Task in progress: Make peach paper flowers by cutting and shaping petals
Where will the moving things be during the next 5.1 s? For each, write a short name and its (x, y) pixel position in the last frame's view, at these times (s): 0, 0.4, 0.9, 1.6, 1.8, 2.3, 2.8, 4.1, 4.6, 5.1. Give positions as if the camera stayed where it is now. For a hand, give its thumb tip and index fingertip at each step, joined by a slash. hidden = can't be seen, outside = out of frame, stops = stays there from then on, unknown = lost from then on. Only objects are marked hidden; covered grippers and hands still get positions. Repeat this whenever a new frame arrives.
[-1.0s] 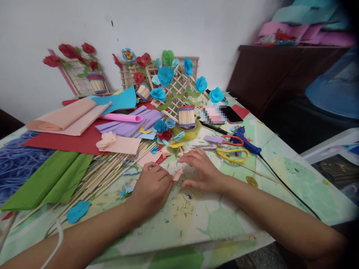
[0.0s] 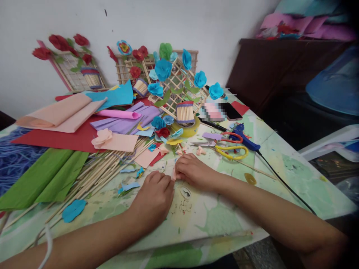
small peach paper flower piece: (174, 176) (174, 176) (173, 176) (175, 174) (176, 172) (178, 172) (178, 172) (169, 178) (177, 172) (158, 152)
left hand: (173, 189)/(174, 187) (172, 189)/(173, 187) (173, 189)/(174, 184) (172, 189)/(176, 180) (174, 188)/(175, 185) (175, 176)/(174, 179) (179, 177)/(176, 182) (172, 173)/(170, 184) (179, 175)/(178, 179) (160, 155)/(161, 155)
right hand: (175, 177)/(177, 176) (174, 173)/(178, 173) (173, 171)/(178, 172) (175, 168)/(180, 167) (178, 163)/(181, 164) (176, 175)/(175, 176) (176, 177)/(178, 177) (192, 150)/(195, 155) (175, 170)/(178, 175) (221, 144)/(224, 141)

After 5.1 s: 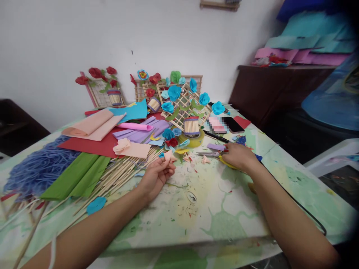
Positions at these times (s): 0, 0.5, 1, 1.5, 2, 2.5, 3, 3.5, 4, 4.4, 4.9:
small peach paper flower piece: (169, 158) (168, 156) (169, 155) (174, 151) (176, 155) (176, 155) (173, 157) (171, 161) (171, 161) (171, 158) (170, 156)
scissors with yellow and red handles: (220, 155) (222, 145) (200, 163) (198, 166) (198, 169) (198, 170) (197, 171) (196, 173) (196, 173) (199, 167) (197, 169)
small lavender paper strip: (216, 147) (214, 139) (220, 147) stops
left hand: (171, 160)/(171, 161) (167, 160)/(167, 162) (171, 156)/(173, 159) (178, 154)/(177, 152) (182, 158)/(181, 155) (181, 158)/(181, 157) (180, 159)/(179, 162) (175, 166)/(174, 167) (175, 166)/(173, 168) (173, 158)/(173, 161) (175, 158)/(172, 156)
right hand: (225, 154)/(228, 152) (222, 149)/(226, 144) (194, 172)/(198, 163) (193, 176)/(197, 161) (191, 178)/(197, 162) (191, 179)/(200, 170) (191, 179)/(198, 170) (193, 181)/(200, 175) (191, 182)/(201, 178) (192, 174)/(201, 170) (191, 176)/(199, 167)

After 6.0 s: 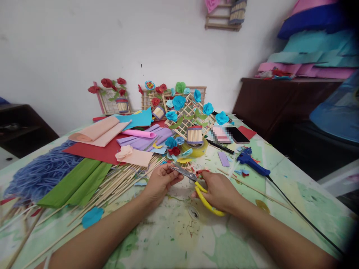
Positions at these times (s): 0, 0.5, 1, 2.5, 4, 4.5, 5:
left hand: (181, 171)/(177, 169) (180, 171)/(178, 170) (177, 173)/(176, 172) (173, 166)/(171, 167) (173, 167)/(172, 164) stops
right hand: (192, 190)/(202, 184) (193, 189)/(203, 184) (193, 191)/(204, 187) (196, 182)/(206, 181) (193, 187)/(202, 182) (193, 187)/(203, 184) (194, 184)/(204, 180)

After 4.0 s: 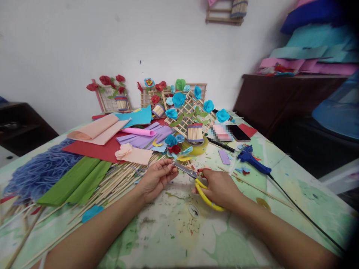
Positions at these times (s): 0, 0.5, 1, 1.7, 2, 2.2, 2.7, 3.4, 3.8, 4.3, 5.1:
small peach paper flower piece: (172, 164) (172, 164) (171, 166) (170, 166) (171, 164) (171, 165) (172, 165) (172, 164) (170, 165) (168, 170) (166, 174)
scissors with yellow and red handles: (199, 179) (199, 179) (201, 177) (199, 178) (199, 179) (199, 179) (199, 180) (198, 180) (198, 182) (198, 185) (196, 187)
left hand: (173, 166)/(172, 162) (174, 166)/(172, 162) (174, 165)/(173, 162) (175, 164)/(173, 161) (175, 166)/(171, 162) (175, 167)/(172, 164) (176, 168)/(172, 165) (176, 167)/(174, 164) (175, 168)/(172, 168) (172, 174)/(170, 174) (169, 179)/(168, 179)
right hand: (193, 185)/(203, 180) (193, 186)/(204, 182) (194, 182)/(204, 178) (194, 186)/(203, 179) (193, 187)/(202, 179) (194, 187)/(202, 180) (193, 187)/(203, 182) (192, 188)/(202, 182) (192, 189)/(203, 186) (193, 191)/(205, 188) (192, 195)/(203, 192)

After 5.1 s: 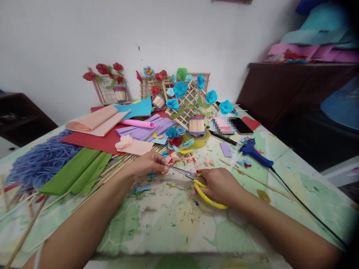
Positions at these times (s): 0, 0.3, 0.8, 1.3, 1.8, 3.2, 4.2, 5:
small peach paper flower piece: (167, 165) (168, 165) (168, 156) (170, 156) (176, 162) (179, 163) (183, 168) (181, 168)
scissors with yellow and red handles: (197, 179) (202, 169) (215, 159) (219, 156) (225, 159) stops
left hand: (170, 170)/(169, 171) (172, 167)/(170, 168) (172, 156)/(171, 155) (173, 155)/(172, 151) (179, 159)/(180, 161) (178, 162)/(176, 168) (182, 169)/(185, 167) (182, 171)/(180, 176)
right hand: (193, 186)/(204, 183) (198, 174)/(207, 171) (213, 159)/(222, 162) (222, 159)/(227, 160) (172, 170)/(178, 169) (177, 167)/(181, 164) (186, 161)/(187, 165) (177, 166)/(182, 175)

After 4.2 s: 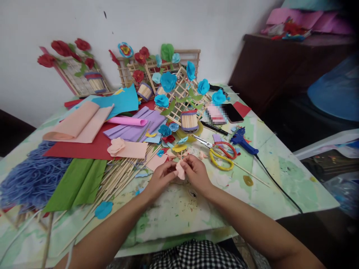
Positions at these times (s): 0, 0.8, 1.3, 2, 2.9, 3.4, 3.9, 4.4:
small peach paper flower piece: (180, 170) (178, 171) (175, 167) (178, 163) (178, 169) (178, 168) (178, 168) (174, 162)
left hand: (179, 172)/(181, 169) (179, 173)/(178, 177) (172, 164)/(171, 166) (174, 167)/(172, 162) (177, 168)/(176, 169) (175, 166)/(177, 169) (177, 168)/(176, 168) (174, 165)/(171, 165)
right hand: (182, 163)/(183, 167) (174, 170)/(180, 176) (181, 164)/(185, 169) (185, 165)/(184, 162) (182, 166)/(181, 168) (179, 166)/(180, 166) (181, 165)/(180, 162) (176, 172)/(176, 168)

